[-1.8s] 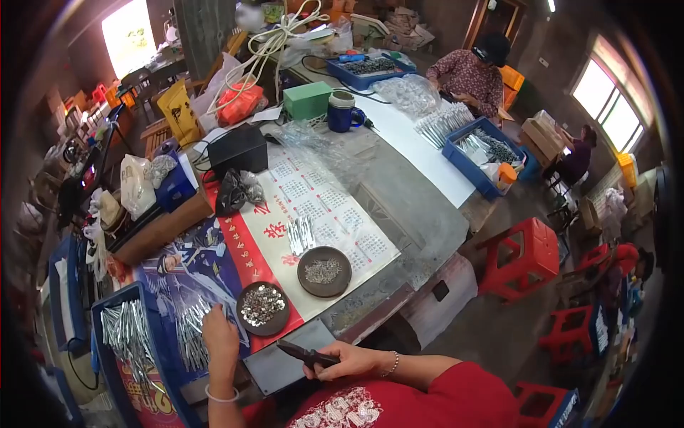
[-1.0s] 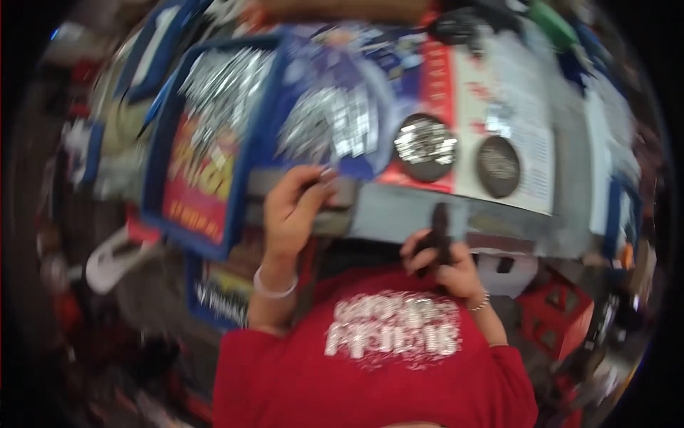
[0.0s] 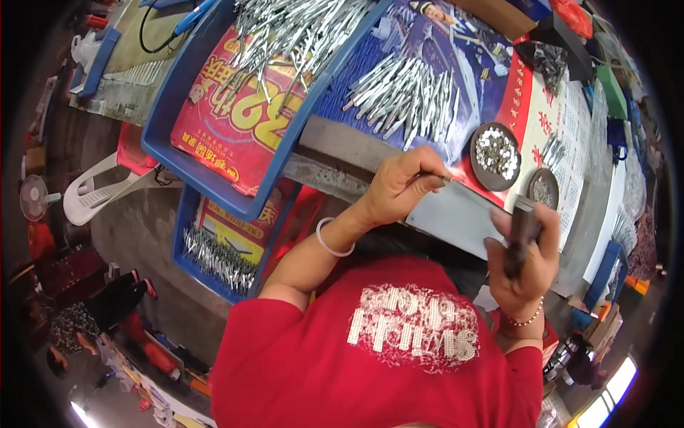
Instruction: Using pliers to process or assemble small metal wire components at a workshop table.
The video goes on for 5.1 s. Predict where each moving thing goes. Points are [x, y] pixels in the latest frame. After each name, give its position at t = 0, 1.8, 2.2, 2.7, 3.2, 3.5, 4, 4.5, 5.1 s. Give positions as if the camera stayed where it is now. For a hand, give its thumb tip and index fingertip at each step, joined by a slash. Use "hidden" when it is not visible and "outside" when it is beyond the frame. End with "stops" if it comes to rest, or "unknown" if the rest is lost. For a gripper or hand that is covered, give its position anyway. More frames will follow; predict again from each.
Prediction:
black pliers: [519, 235] [454, 227] [453, 226] [453, 231] [447, 226] [447, 228] [446, 227] [441, 236] [443, 230]
thin silver metal strip: [441, 179] [430, 196] [432, 193] [430, 194] [423, 195] [423, 197] [420, 199] stops
left hand: [438, 181]/[442, 177] [427, 194]/[422, 201] [429, 192]/[422, 199] [428, 194]/[422, 201] [418, 190]/[415, 198] [419, 193]/[416, 200] unknown
right hand: [488, 232]/[502, 228] [460, 267]/[466, 240] [460, 267]/[468, 244] [458, 276]/[458, 246] [450, 273]/[459, 245] [451, 269]/[460, 247] [444, 284]/[456, 249] [450, 285]/[457, 260] [449, 275]/[458, 252]

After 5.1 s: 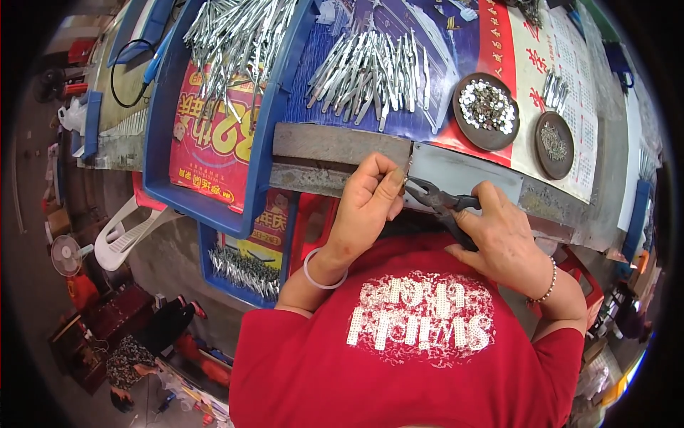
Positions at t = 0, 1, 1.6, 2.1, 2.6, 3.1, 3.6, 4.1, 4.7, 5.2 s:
black pliers: [442, 202] [457, 189] [440, 182] [423, 175] [454, 179] [474, 181] [515, 208] [518, 226] [518, 219] [530, 220]
thin silver metal strip: [405, 179] [423, 179] [451, 176] [439, 180] [419, 203] hidden hidden hidden hidden hidden
left hand: [399, 171]/[399, 180] [419, 191]/[426, 172] [438, 197]/[440, 175] [429, 198]/[427, 188] [410, 209]/[409, 195] [223, 266]/[221, 264] [249, 261]/[247, 256] [404, 212]/[402, 190] [428, 84]/[417, 78] [423, 89]/[420, 87]
right hand: [458, 251]/[464, 224] [466, 220]/[469, 194] [442, 187]/[449, 182] [441, 182]/[444, 185] [461, 185]/[446, 191] [479, 189]/[491, 163] [531, 224]/[507, 202] [524, 261]/[494, 259] [505, 262]/[491, 253] [513, 258]/[504, 250]

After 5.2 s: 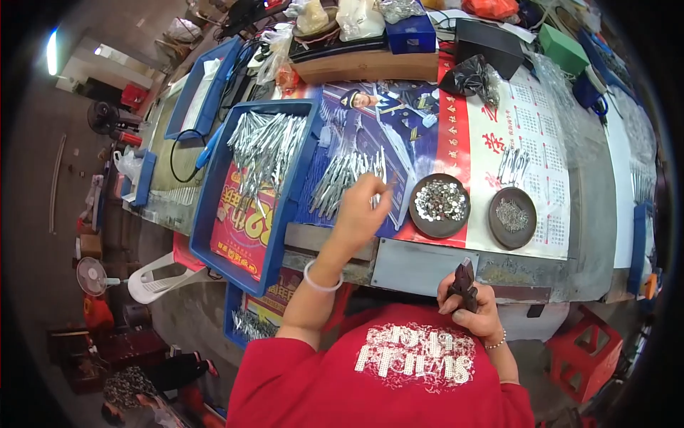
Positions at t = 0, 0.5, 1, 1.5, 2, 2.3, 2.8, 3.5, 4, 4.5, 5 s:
black pliers: [464, 286] [428, 256] [395, 249] [410, 263] [409, 267] [408, 268] [402, 283] [410, 279] [409, 279] [405, 283] [408, 276]
thin silver metal strip: [377, 197] [377, 235] [374, 245] [360, 236] [369, 246] [373, 248] [377, 255] [379, 257] [377, 258] [378, 258] hidden
left hand: [386, 195]/[384, 194] [368, 240]/[373, 232] [372, 243]/[374, 240] [354, 239]/[361, 238] [364, 246]/[370, 251] [367, 249]/[372, 254] [372, 256]/[374, 262] [374, 258]/[376, 264] [371, 257]/[374, 263] [373, 259]/[374, 264] [272, 312]/[272, 310]
right hand: [452, 318]/[445, 313] [414, 283]/[418, 279] [407, 265]/[409, 258] [420, 291]/[428, 275] [423, 305]/[421, 275] [422, 305]/[421, 278] [412, 331]/[404, 299] [420, 314]/[427, 293] [420, 315]/[427, 294] [418, 317]/[422, 299] [424, 308]/[423, 300]

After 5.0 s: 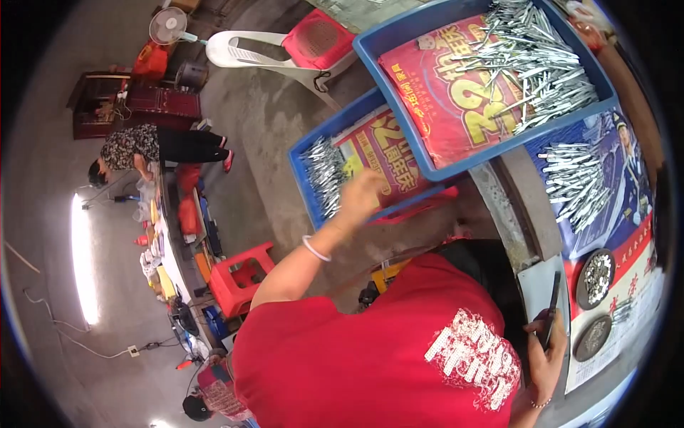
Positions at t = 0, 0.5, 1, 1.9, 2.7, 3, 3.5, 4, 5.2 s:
black pliers: [552, 308] [549, 306] [549, 315] [550, 341] [562, 310] [578, 330] [575, 293] [551, 301] [543, 314]
thin silver metal strip: hidden hidden hidden hidden [569, 254] [563, 249] [564, 239] [557, 249] [553, 268]
left hand: [379, 184]/[380, 181] [309, 149]/[308, 146] [524, 251]/[530, 247] [607, 201]/[604, 193] [568, 250]/[572, 247] [563, 250]/[563, 248] [561, 237]/[565, 237] [554, 244]/[554, 251] [553, 265]/[545, 269]
right hand: [531, 340]/[533, 331] [524, 336]/[526, 329] [525, 339]/[525, 329] [526, 357]/[529, 348] [539, 323]/[548, 308] [562, 321]/[575, 306] [556, 313]/[567, 304] [526, 333]/[549, 318] [513, 361]/[527, 330]

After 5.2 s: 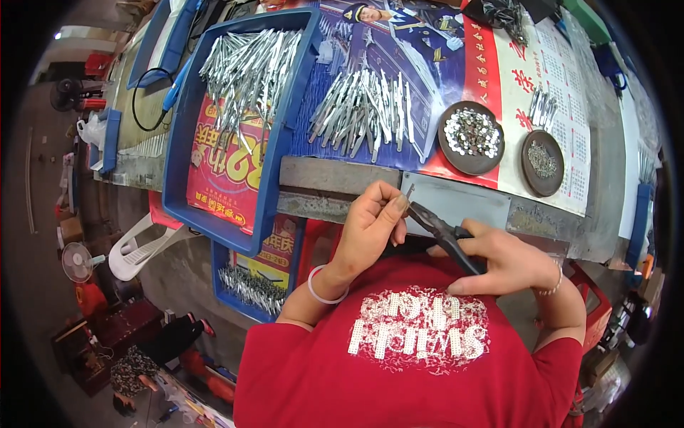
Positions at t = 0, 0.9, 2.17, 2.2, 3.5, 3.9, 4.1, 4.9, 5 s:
black pliers: [444, 233] [439, 233] [445, 242] [445, 241] [459, 229] [499, 232] [489, 231] [458, 210] [461, 206]
left hand: [401, 197]/[402, 205] [399, 196]/[400, 204] [394, 203]/[394, 209] [395, 205]/[394, 211] [371, 199]/[372, 190] [411, 107]/[404, 104] [418, 111]/[413, 107] [382, 175]/[389, 159] [389, 171]/[399, 159]
right hand: [455, 296]/[449, 256] [451, 289]/[459, 262] [455, 284]/[450, 264] [457, 287]/[442, 268] [458, 267]/[455, 256] [490, 269]/[486, 260] [484, 265]/[481, 255] [448, 245]/[447, 228] [448, 240]/[446, 222]

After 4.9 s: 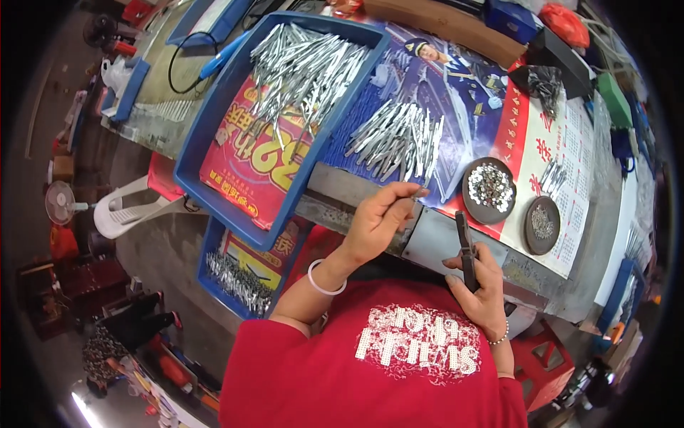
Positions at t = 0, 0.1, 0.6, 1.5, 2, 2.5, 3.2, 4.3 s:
black pliers: [466, 250] [470, 248] [450, 221] [450, 254] [449, 263] [451, 276] [443, 265] [442, 272]
thin silver metal strip: [417, 196] [426, 201] [426, 208] [416, 219] [424, 234] stops
left hand: [411, 205]/[420, 192] [417, 203]/[428, 195] [421, 210]/[424, 209] [409, 223]/[411, 227] [418, 237]/[417, 242] stops
right hand: [451, 279]/[453, 265] [452, 275]/[454, 259] [458, 253]/[467, 246] [450, 295]/[463, 270] [452, 304]/[462, 280] [450, 331]/[448, 298] [446, 304]/[457, 282] [448, 311]/[457, 293]

